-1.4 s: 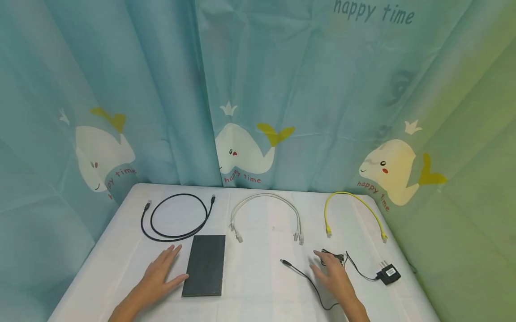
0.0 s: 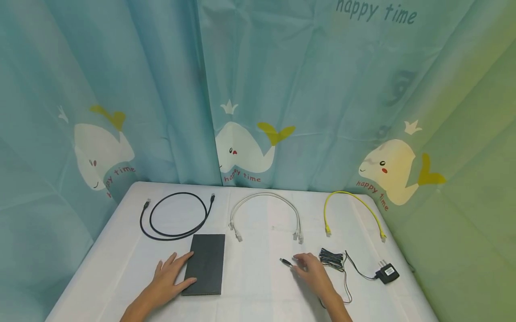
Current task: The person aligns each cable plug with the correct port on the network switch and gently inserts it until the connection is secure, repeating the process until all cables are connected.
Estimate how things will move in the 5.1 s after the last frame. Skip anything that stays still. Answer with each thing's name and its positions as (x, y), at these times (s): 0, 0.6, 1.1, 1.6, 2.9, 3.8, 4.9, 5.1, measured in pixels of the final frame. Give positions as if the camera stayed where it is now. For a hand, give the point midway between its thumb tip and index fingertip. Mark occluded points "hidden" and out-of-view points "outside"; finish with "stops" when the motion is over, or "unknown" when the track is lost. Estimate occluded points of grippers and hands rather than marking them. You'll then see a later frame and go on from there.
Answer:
right hand: (292, 265) (291, 266) (288, 265) (286, 264) (281, 263) (275, 257) (265, 254) (263, 254)

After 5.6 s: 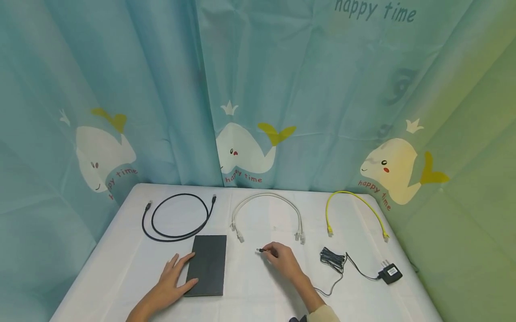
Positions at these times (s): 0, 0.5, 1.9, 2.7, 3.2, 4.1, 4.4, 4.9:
right hand: (263, 253) (258, 252) (249, 253) (247, 249) (245, 248) (236, 249) (235, 248) (234, 245)

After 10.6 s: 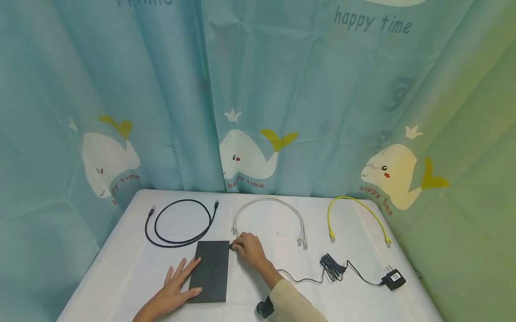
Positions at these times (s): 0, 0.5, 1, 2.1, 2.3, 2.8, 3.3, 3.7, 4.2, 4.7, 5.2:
right hand: (232, 247) (231, 247) (231, 247) (242, 246) (246, 245) (255, 241) (264, 234) (277, 229) (293, 229) (304, 230) (314, 228)

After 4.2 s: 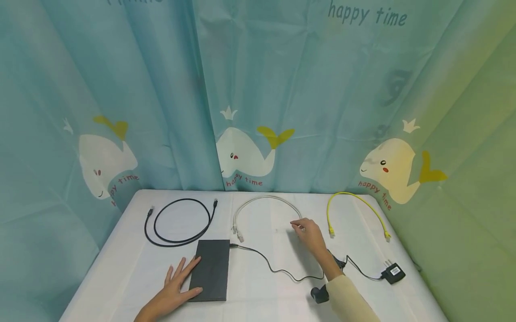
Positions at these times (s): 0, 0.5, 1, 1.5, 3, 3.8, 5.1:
right hand: (292, 226) (303, 227) (314, 225) (319, 223) (334, 227) (329, 232) (327, 234)

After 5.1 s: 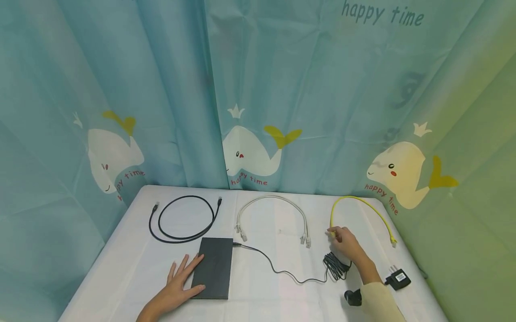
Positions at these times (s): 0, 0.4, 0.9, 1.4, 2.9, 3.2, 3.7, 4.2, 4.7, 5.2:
yellow ethernet cable: (362, 200) (362, 201) (362, 203) (363, 207) (364, 210) (364, 212) (365, 216) (365, 221) (363, 224) (360, 234)
right hand: (331, 236) (334, 229) (340, 223) (342, 220) (326, 229) (322, 231) (310, 239) (303, 246) (295, 247) (283, 248)

